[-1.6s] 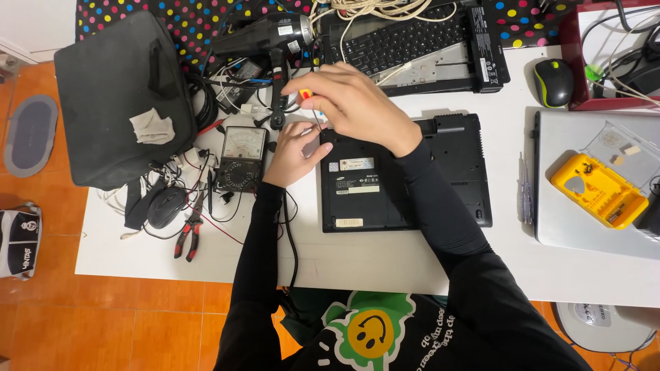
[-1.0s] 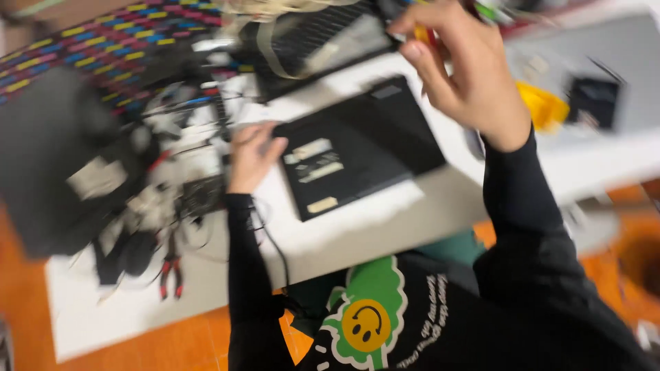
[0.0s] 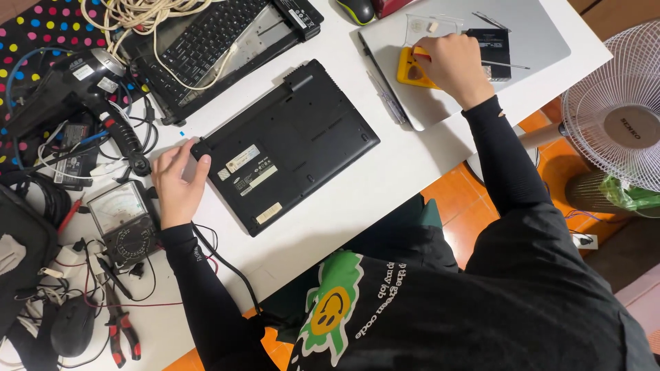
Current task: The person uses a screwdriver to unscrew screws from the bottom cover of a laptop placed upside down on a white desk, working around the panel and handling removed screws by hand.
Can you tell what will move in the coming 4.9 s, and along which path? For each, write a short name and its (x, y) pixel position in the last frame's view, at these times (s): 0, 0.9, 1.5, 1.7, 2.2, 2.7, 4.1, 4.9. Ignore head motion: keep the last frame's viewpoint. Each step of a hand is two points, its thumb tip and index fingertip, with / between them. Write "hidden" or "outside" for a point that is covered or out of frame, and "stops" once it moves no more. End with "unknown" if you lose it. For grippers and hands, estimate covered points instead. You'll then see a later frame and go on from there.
yellow and red screwdriver: (423, 52) (321, 106) (205, 161) (201, 160) (179, 71) (199, 57) (185, 97) (183, 99)
left hand: (208, 159)/(193, 141) (234, 150)/(232, 137) (193, 167)/(207, 157) (189, 167)/(203, 157) (185, 161)/(192, 156) (190, 159)/(196, 156) (198, 166)/(206, 161) (197, 165)/(206, 161)
right hand: (417, 54)/(420, 48) (316, 107)/(297, 103) (205, 162)/(188, 158) (200, 163)/(185, 158) (172, 89)/(160, 78) (198, 33)/(190, 4) (186, 78)/(188, 57) (185, 80)/(182, 61)

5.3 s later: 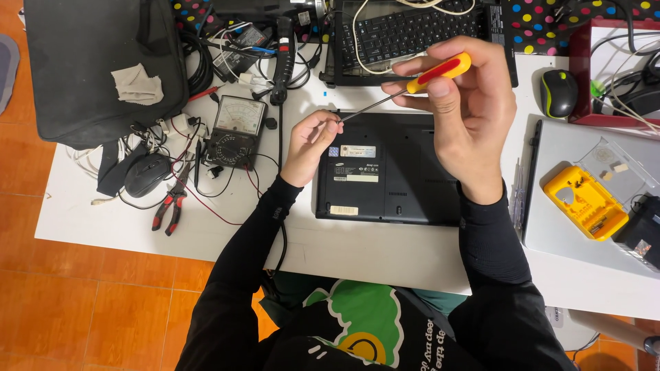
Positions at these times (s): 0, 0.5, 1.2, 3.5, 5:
yellow and red screwdriver: (412, 87) (410, 87) (399, 85) (506, 79) (517, 54)
small screw: (339, 122) (340, 122) (339, 122) (466, 109) hidden
left hand: (335, 126)/(341, 127) (336, 126)/(340, 126) (334, 125)/(340, 128) (461, 110)/(462, 110) (452, 114)/(451, 111)
right hand: (437, 76)/(439, 55) (434, 78)/(436, 57) (405, 85)/(419, 50) (515, 50)/(517, 44) (516, 55)/(523, 49)

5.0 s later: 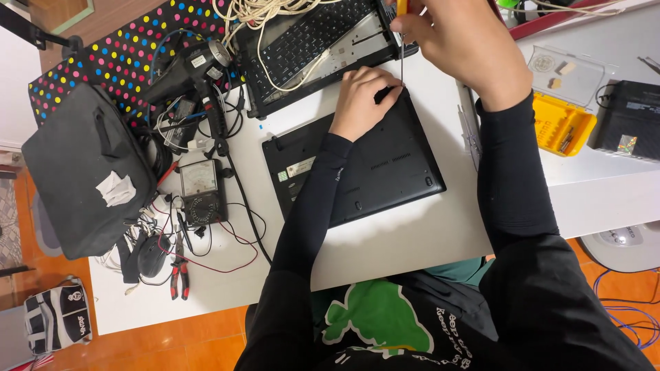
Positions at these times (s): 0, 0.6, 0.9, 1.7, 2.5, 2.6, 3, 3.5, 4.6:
yellow and red screwdriver: (402, 21) (403, 24) (402, 27) (404, 33) (394, 38) (395, 31) (396, 27) (406, 36) (396, 35)
left hand: (399, 90)/(397, 86) (400, 88)/(399, 85) (397, 88)/(398, 83) (406, 100)/(400, 78) (410, 97)/(407, 72) stops
right hand: (402, 22)/(405, 12) (404, 25)/(407, 22) (404, 23)/(408, 19) (391, 31)/(401, 18) (391, 29)/(370, 2) (384, 30)/(379, 5) (387, 23)/outside (391, 25)/(408, 9) (407, 22)/(380, 8)

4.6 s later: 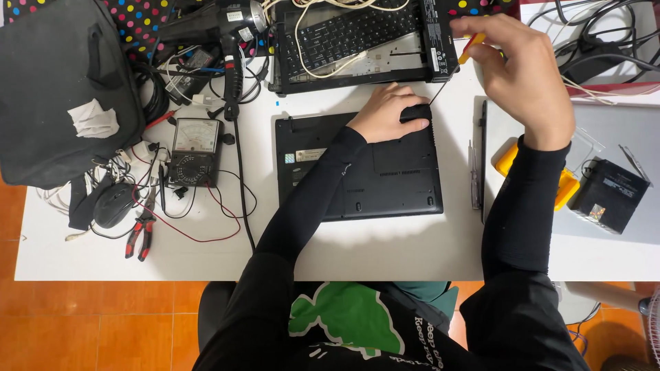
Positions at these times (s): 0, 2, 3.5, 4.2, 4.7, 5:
right hand: (476, 53)/(462, 32) (457, 53)/(465, 47) (477, 53)/(466, 25) (467, 55)/(467, 36) (464, 59)/(475, 45) (454, 60)/(461, 31)

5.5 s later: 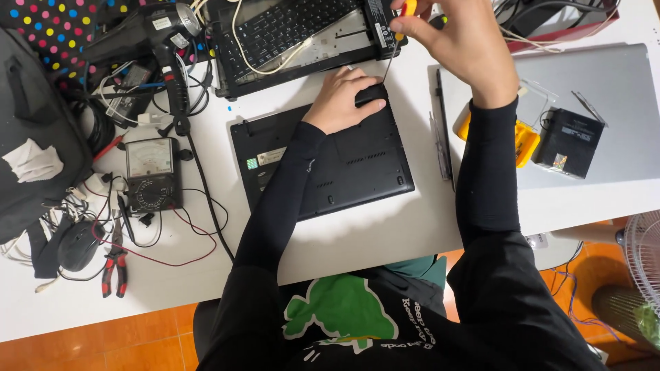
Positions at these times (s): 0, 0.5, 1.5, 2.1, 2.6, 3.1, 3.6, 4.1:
yellow and red screwdriver: (399, 36) (395, 37) (395, 32) (398, 29) (398, 30) outside hidden hidden
right hand: (396, 25)/(403, 12) (389, 29)/(400, 15) (396, 22)/outside (401, 17)/outside (402, 15)/(404, 0) outside outside outside

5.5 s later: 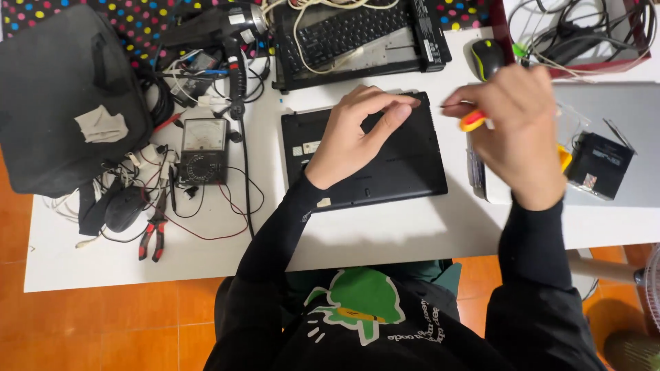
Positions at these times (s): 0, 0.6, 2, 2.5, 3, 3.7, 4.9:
yellow and red screwdriver: (470, 120) (430, 122) (457, 73) (532, 50) (536, 58) (518, 66) (295, 159)
small screw: (441, 107) (396, 102) (372, 96) (361, 92) (364, 96) (367, 99) (298, 194)
left hand: (409, 110)/(412, 103) (391, 113)/(392, 112) (370, 107)/(374, 101) (356, 98)/(360, 97) (359, 102)/(363, 99) (366, 106)/(365, 102) (296, 201)/(297, 194)
right hand: (461, 105)/(458, 101) (404, 104)/(408, 100) (432, 88)/(447, 48) (550, 41)/(556, 26) (565, 60)/(622, 30) (540, 60)/(597, 30) (299, 158)/(298, 136)

